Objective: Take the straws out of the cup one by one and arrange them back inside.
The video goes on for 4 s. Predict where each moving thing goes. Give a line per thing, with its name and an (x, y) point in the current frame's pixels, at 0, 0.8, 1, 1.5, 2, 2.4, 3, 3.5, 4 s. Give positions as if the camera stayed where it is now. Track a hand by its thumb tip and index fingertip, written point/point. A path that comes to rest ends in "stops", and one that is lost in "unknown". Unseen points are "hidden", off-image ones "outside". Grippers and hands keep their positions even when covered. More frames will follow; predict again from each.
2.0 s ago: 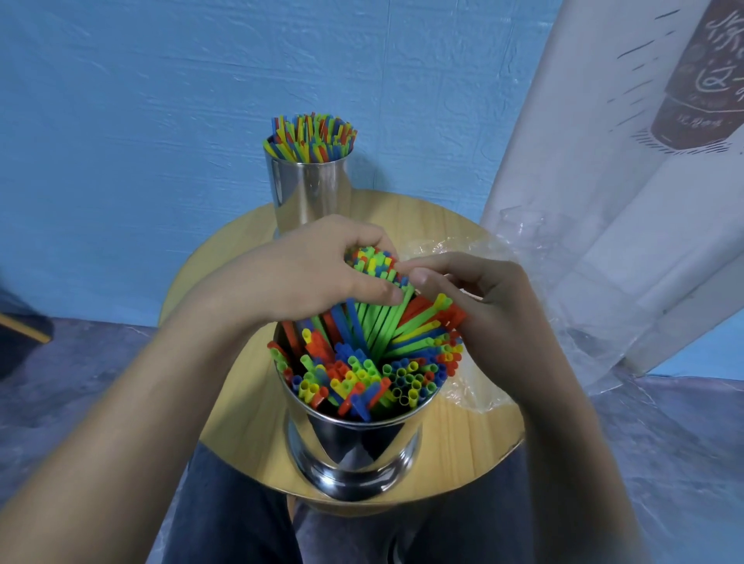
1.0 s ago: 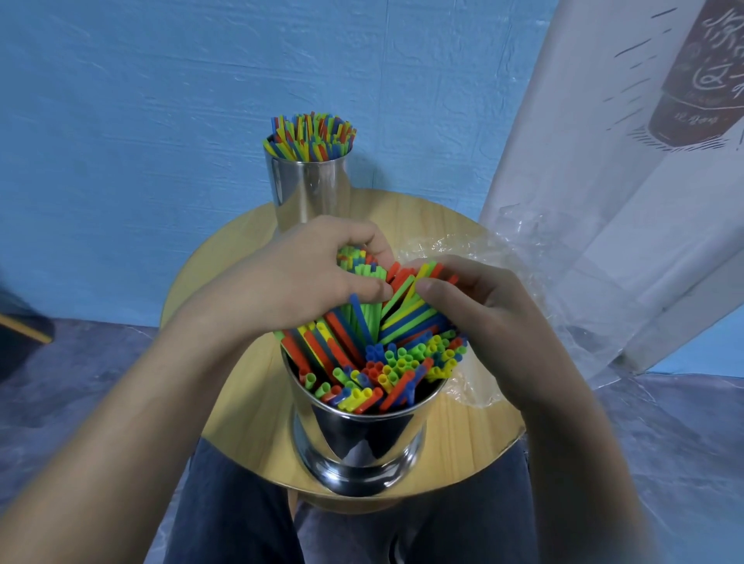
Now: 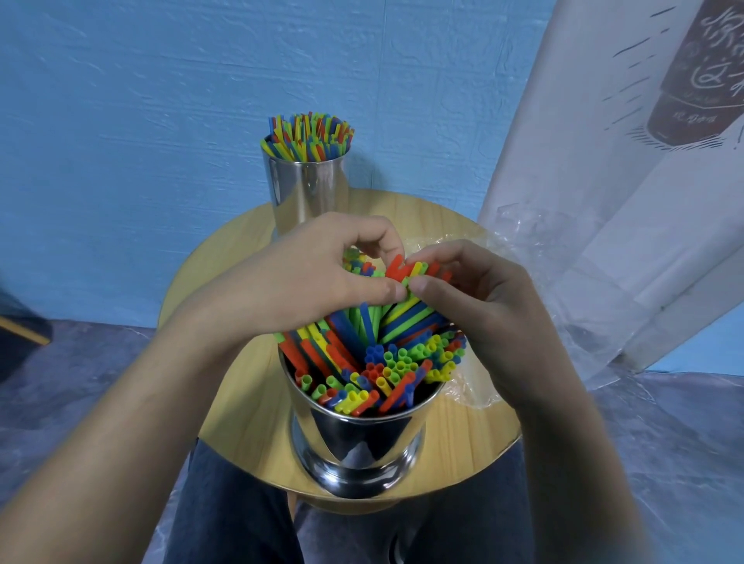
red straw: hidden (389, 271) (390, 278) (351, 195) (424, 203) (548, 251) (441, 275) hidden hidden
left hand: (410, 289)/(398, 278) (412, 256)/(406, 248) (416, 252)/(423, 240) (314, 100)/(312, 84) (318, 160)/(311, 168) (416, 312)/(428, 268) (418, 279)/(399, 272) (430, 292)/(401, 288) (424, 282)/(405, 272)
right hand: (420, 281)/(410, 271) (435, 267)/(414, 281) (436, 270)/(419, 280) (440, 273)/(416, 282) (511, 234)/(487, 239) (622, 218)/(606, 220) (444, 266)/(451, 225) (419, 268)/(415, 267) (420, 270)/(419, 275)

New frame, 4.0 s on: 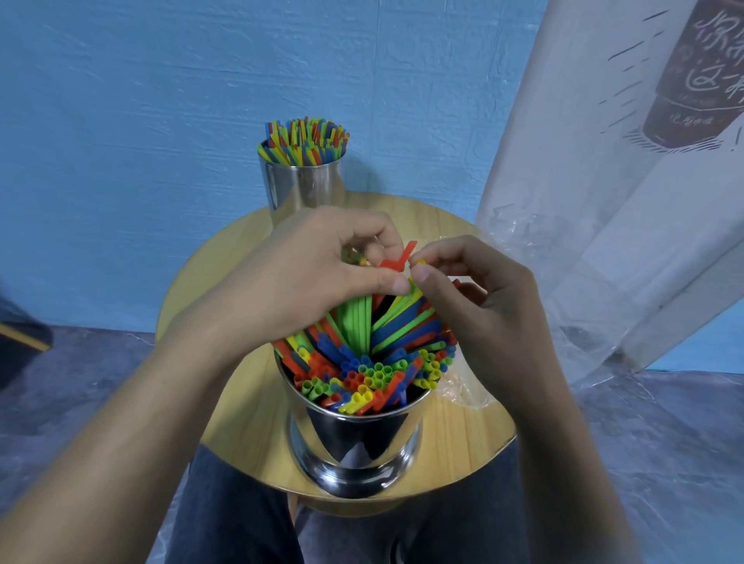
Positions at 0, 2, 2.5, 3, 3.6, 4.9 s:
red straw: (392, 277) hidden hidden (509, 249) (422, 278) hidden
left hand: (417, 282)/(397, 272) (415, 289)/(403, 236) (398, 279)/(393, 275) (395, 271)/(395, 271) (401, 236)/(402, 228) (412, 278)/(409, 234)

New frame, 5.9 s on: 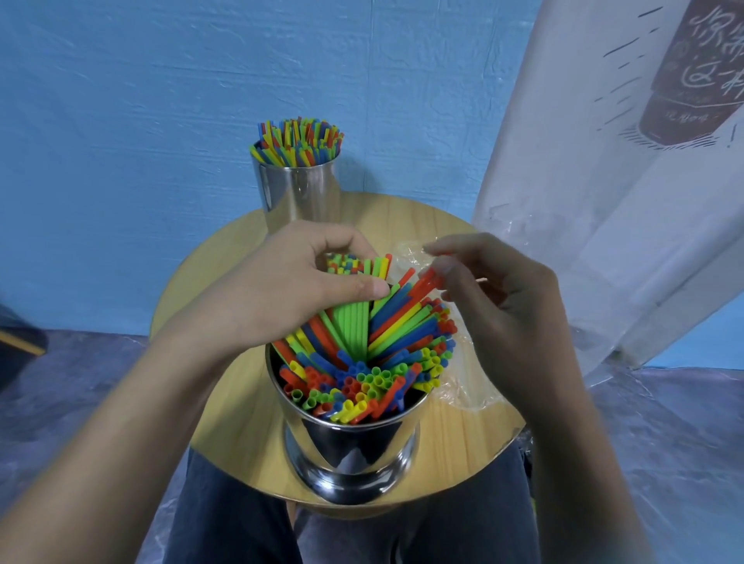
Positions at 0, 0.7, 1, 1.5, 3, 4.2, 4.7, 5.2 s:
blue straw: hidden (389, 308) (402, 288) (416, 271) (472, 257) hidden hidden hidden
green straw: hidden hidden hidden hidden hidden (382, 307) (337, 241) (371, 214)
left hand: (391, 281)/(381, 279) (387, 275)/(387, 275) (399, 269)/(387, 265) (427, 278)/(426, 266) (373, 299)/(382, 263) (396, 268)/(396, 262) (317, 145)/(312, 140) (270, 158)/(266, 166)
right hand: (444, 255)/(426, 252) (410, 289)/(408, 297) (434, 258)/(434, 267) (440, 253)/(440, 253) (508, 231)/(496, 232) (425, 263)/(406, 247) (418, 270)/(399, 270) (441, 258)/(435, 260)

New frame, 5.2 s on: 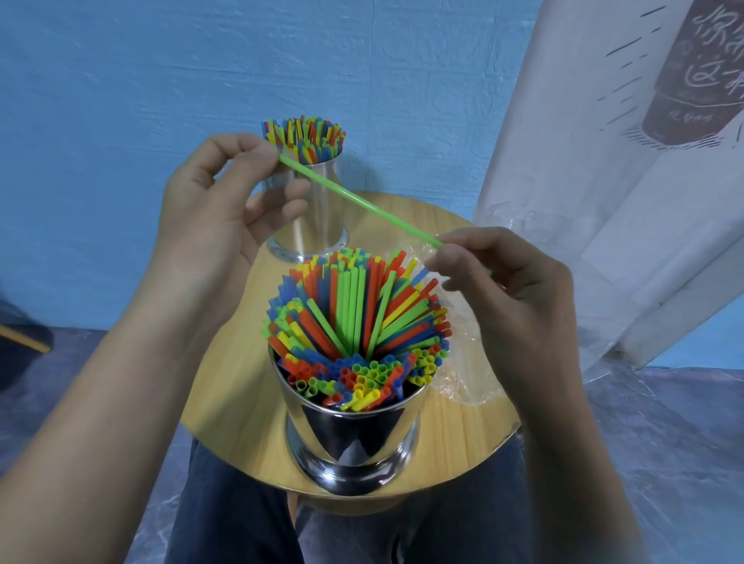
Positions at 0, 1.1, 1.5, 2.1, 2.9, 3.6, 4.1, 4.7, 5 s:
green straw: (372, 208) (420, 285) hidden hidden hidden hidden hidden hidden hidden
red straw: hidden (335, 273) (353, 177) (397, 207) (469, 251) (406, 295) hidden hidden hidden
blue straw: hidden hidden hidden hidden hidden (381, 260) (377, 261) (339, 192) (381, 207)
left hand: (273, 154)/(270, 161) (352, 234)/(332, 244) (225, 105)/(230, 120) (287, 176)/(303, 189) (393, 291)/(388, 277) (396, 268)/(396, 266) (400, 233)/(399, 226) (264, 109)/(259, 103) (293, 145)/(279, 147)
right hand: (441, 251)/(434, 253) (421, 260)/(448, 224) (411, 274)/(396, 268) (498, 230)/(501, 225) (478, 236)/(466, 236) (434, 259)/(426, 247) (430, 261)/(415, 262) (426, 264)/(416, 254) (449, 256)/(444, 246)

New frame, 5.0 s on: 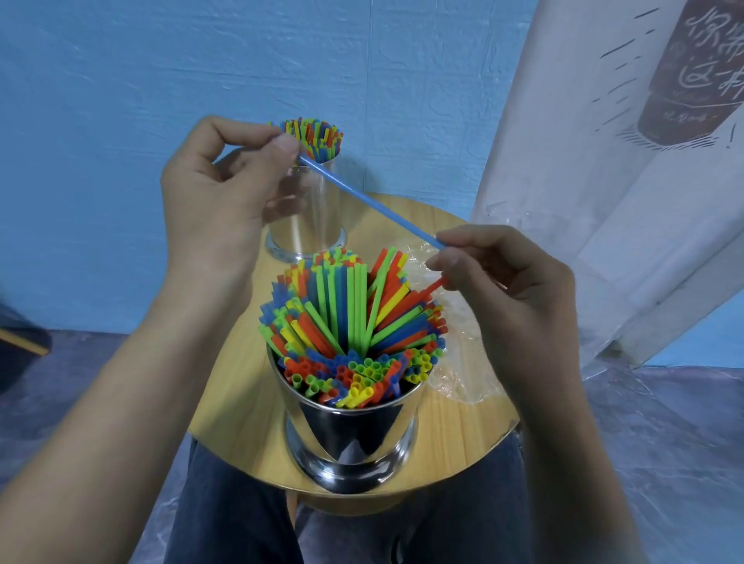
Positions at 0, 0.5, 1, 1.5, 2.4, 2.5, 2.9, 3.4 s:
blue straw: (378, 207) (525, 245) (408, 280) (385, 310) hidden hidden hidden hidden
pair of yellow straws: hidden hidden hidden (369, 294) (373, 291) (376, 283) (383, 284) (381, 290)
left hand: (291, 146)/(276, 148) (406, 294)/(413, 250) (390, 296)/(386, 264) (392, 286)/(389, 282) (401, 265)/(399, 260) (403, 255)/(400, 251) (406, 250)/(407, 243) (409, 255)/(414, 243)
right hand: (445, 255)/(440, 245) (587, 207)/(553, 229) (419, 259)/(421, 243) (410, 270)/(397, 290) (410, 277)/(397, 297) (407, 276)/(396, 296) (386, 277)/(380, 282) (383, 278)/(375, 281)

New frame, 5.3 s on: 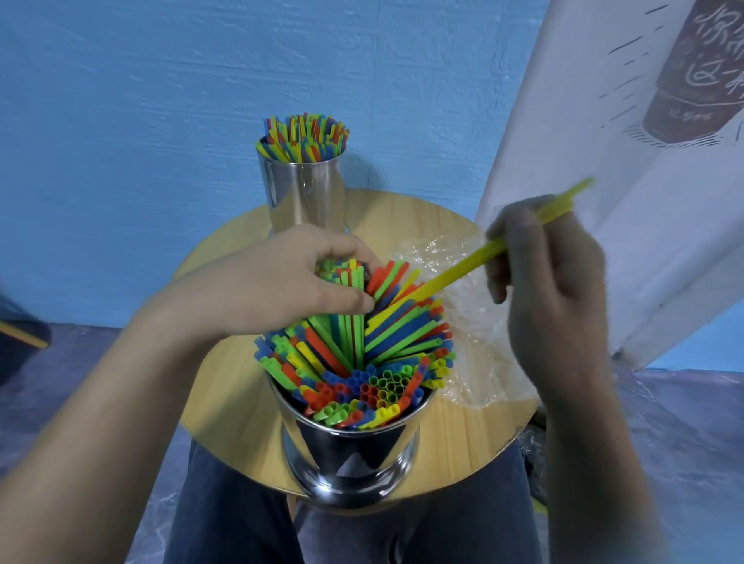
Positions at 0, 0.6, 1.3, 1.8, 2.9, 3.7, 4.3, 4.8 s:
pair of yellow straws: (482, 256) (397, 303) hidden hidden hidden hidden hidden hidden
blue straw: hidden hidden hidden hidden (386, 301) (395, 277) (352, 182) hidden
left hand: (380, 302)/(387, 277) (417, 304)/(405, 280) (396, 303)/(397, 285) (401, 296)/(388, 290) (412, 300)/(390, 294) (431, 253)/(424, 240) (281, 106)/(283, 113) (409, 260)/(406, 258)
right hand: (520, 212)/(494, 240) (425, 263)/(414, 267) (432, 277)/(403, 295) (430, 280)/(404, 291) (434, 284)/(411, 295) (446, 274)/(424, 283) (445, 276)/(423, 281) unknown

